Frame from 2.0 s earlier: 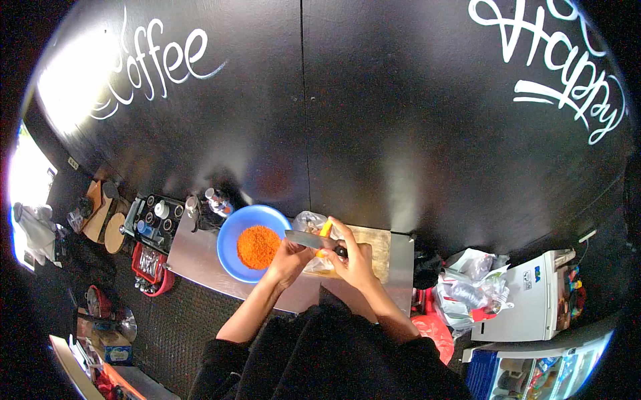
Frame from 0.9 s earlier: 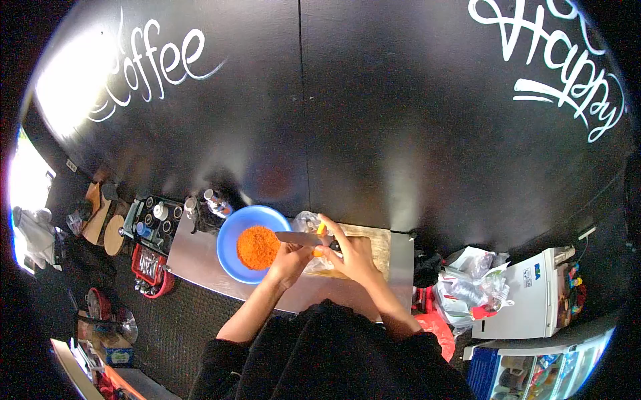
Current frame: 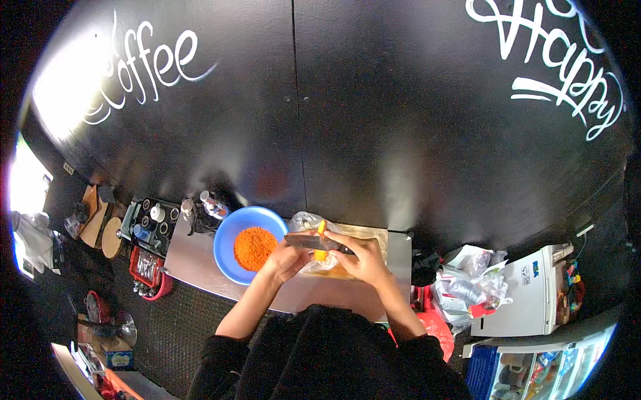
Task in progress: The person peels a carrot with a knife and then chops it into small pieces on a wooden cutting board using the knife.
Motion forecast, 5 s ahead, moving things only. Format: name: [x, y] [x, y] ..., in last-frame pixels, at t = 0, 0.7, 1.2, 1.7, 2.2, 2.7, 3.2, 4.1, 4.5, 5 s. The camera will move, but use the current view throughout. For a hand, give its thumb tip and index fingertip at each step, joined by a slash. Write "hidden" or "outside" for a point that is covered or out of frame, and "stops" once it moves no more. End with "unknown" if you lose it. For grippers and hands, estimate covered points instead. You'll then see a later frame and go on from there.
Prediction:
kitchen knife with black handle: [317, 243] [314, 243] [314, 238] [313, 240] [309, 239] [312, 236] [313, 218] [310, 235] [310, 246] [313, 250]
carrot piece: [322, 242] [316, 241] [318, 241] [316, 242] [312, 245] [316, 254] [296, 248] [299, 248] [312, 244] [315, 250]
left hand: [312, 237]/[320, 233] [309, 246]/[314, 231] [312, 243]/[316, 243] [311, 241]/[313, 231] [309, 241]/[313, 233] [315, 242]/[320, 238] [295, 234]/[306, 234] [293, 235]/[306, 235] [304, 237]/[318, 231] [308, 244]/[316, 235]
right hand: [335, 254]/[330, 234] [327, 254]/[327, 229] [323, 250]/[325, 233] [324, 252]/[329, 224] [322, 249]/[326, 222] [324, 246]/[327, 226] [319, 228]/[319, 217] [318, 243]/[328, 213] [321, 257]/[326, 224] [324, 264]/[325, 233]

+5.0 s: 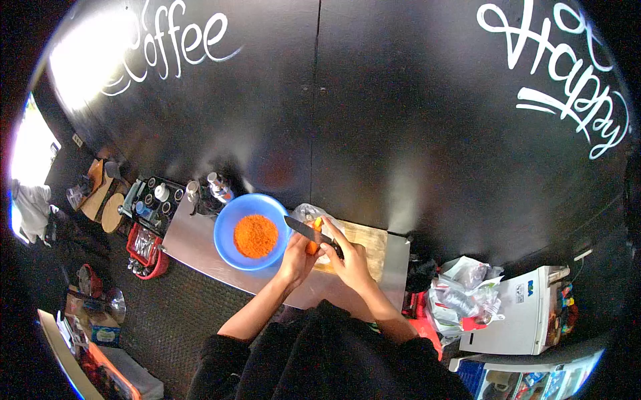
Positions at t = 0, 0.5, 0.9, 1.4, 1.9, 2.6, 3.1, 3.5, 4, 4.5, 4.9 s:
kitchen knife with black handle: [314, 235] [290, 228] [271, 229] [264, 211] [280, 206] [289, 201] stops
carrot piece: [316, 236] [297, 232] [280, 231] [271, 234] [283, 216] [291, 216] [295, 215] [296, 221] [293, 210] [293, 216] [291, 215]
left hand: [310, 229]/[318, 222] [292, 228]/[299, 216] [272, 226]/[282, 216] [267, 225]/[275, 221] [282, 208]/[297, 200] [292, 208]/[302, 209] [296, 200]/[301, 205] [298, 206]/[302, 213] [293, 196]/[297, 203] [291, 206]/[297, 207] [290, 203]/[298, 204]
right hand: [323, 250]/[327, 220] [302, 240]/[310, 212] [280, 242]/[288, 212] [273, 228]/[279, 204] [292, 218]/[298, 194] [295, 215]/[304, 197] [299, 217]/[309, 195] [299, 214]/[310, 195] [297, 213]/[305, 189] [291, 212]/[299, 193] [294, 210]/[301, 197]

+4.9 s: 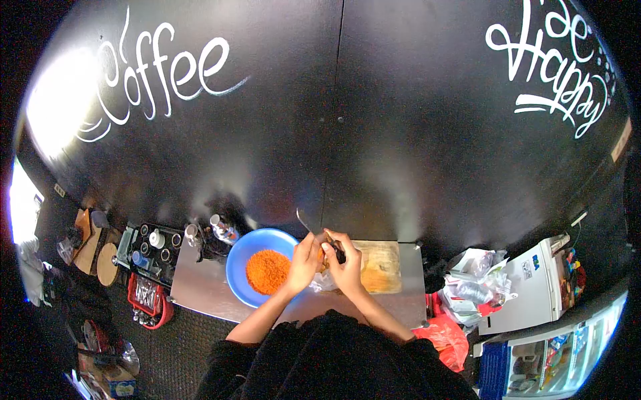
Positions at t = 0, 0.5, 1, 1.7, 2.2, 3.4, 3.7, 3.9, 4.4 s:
kitchen knife with black handle: [317, 235] [328, 232] [326, 237] [333, 238] [324, 252] [316, 249] [316, 245] [318, 248] [318, 255]
carrot piece: [319, 251] [315, 249] [306, 252] [317, 254] [322, 244] stops
left hand: [319, 239]/[326, 238] [311, 236]/[321, 244] [305, 238]/[315, 241] [319, 242]/[327, 248] [318, 232]/[325, 236] [311, 232]/[322, 230] [310, 231]/[320, 229] [315, 228]/[326, 229] [317, 228]/[325, 234]
right hand: [325, 245]/[329, 231] [337, 239]/[332, 244] [332, 250]/[338, 251] [340, 252]/[346, 251] [337, 263]/[342, 240] [324, 262]/[332, 241] [327, 258]/[333, 239] [329, 262]/[334, 240] [330, 268]/[333, 240]

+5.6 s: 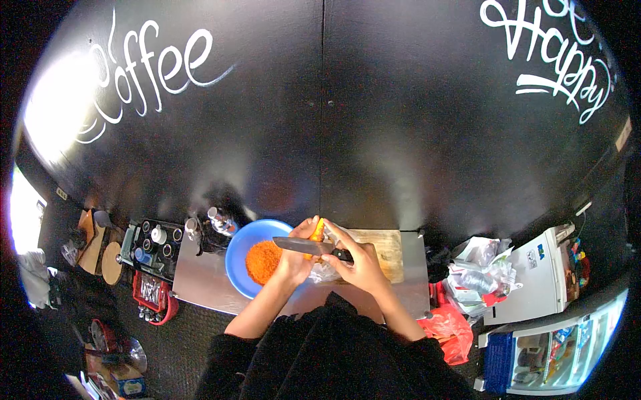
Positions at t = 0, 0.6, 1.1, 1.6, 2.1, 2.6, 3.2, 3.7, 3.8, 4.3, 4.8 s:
kitchen knife with black handle: [312, 248] [312, 248] [308, 242] [307, 242] [311, 235] [311, 244] [306, 236] [313, 240] stops
carrot piece: [316, 237] [317, 237] [316, 238] [314, 238] [316, 250] [317, 235] stops
right hand: [327, 259]/[330, 224] [327, 260]/[330, 223] [320, 255]/[327, 224] [321, 254]/[326, 223] [321, 247]/[325, 220] [326, 256]/[330, 217] [320, 248]/[323, 221] stops

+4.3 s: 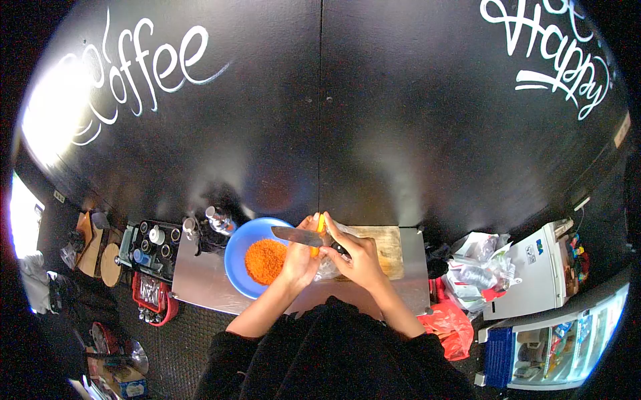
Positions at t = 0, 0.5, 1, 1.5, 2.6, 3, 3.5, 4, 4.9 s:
kitchen knife with black handle: [311, 239] [310, 238] [308, 233] [307, 229] [318, 224] [316, 227] [317, 219] [315, 231] [321, 224]
left hand: [313, 217]/[319, 218] [312, 220]/[318, 221] [310, 219]/[312, 220] [311, 222]/[314, 217] [317, 223]/[321, 228] [315, 215]/[316, 217] [317, 226]/[322, 226] [314, 221]/[318, 222] [305, 227]/[313, 232]
right hand: [324, 250]/[329, 216] [323, 249]/[327, 216] [321, 246]/[325, 216] [319, 243]/[324, 220] [329, 239]/[332, 211] [328, 239]/[332, 209] [330, 235]/[328, 216] [327, 242]/[328, 214] [331, 232]/[328, 242]

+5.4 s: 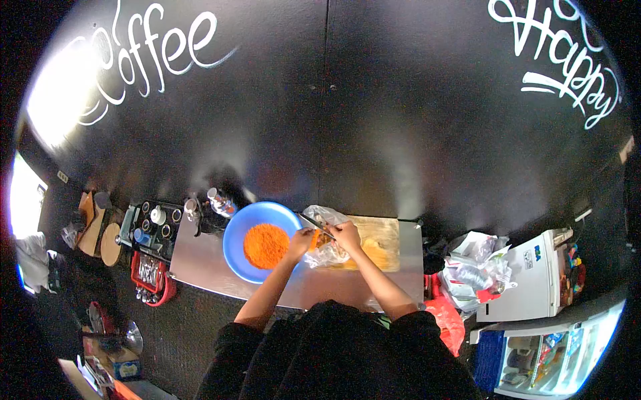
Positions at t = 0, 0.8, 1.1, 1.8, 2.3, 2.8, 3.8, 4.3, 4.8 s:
kitchen knife with black handle: [319, 227] [327, 228] [330, 219] [317, 245] [324, 246] [340, 255] [338, 256] [340, 256] [344, 250]
carrot piece: [314, 239] [315, 244] [318, 246] [318, 230] [329, 231] [342, 238] [343, 237] [346, 240] [346, 244]
left hand: [316, 231]/[318, 233] [313, 238]/[318, 236] [312, 239]/[318, 235] [311, 227]/[321, 223] [320, 231]/[333, 221] [336, 236]/[347, 227] [333, 230]/[347, 222] [328, 234]/[348, 223] [337, 234]/[349, 227]
right hand: [329, 225]/[334, 236] [331, 234]/[331, 229] [332, 229]/[338, 229] [330, 251]/[332, 219] [338, 257]/[340, 219] [354, 263]/[357, 224] [351, 265]/[357, 227] [356, 264]/[359, 232] [358, 258]/[360, 237]

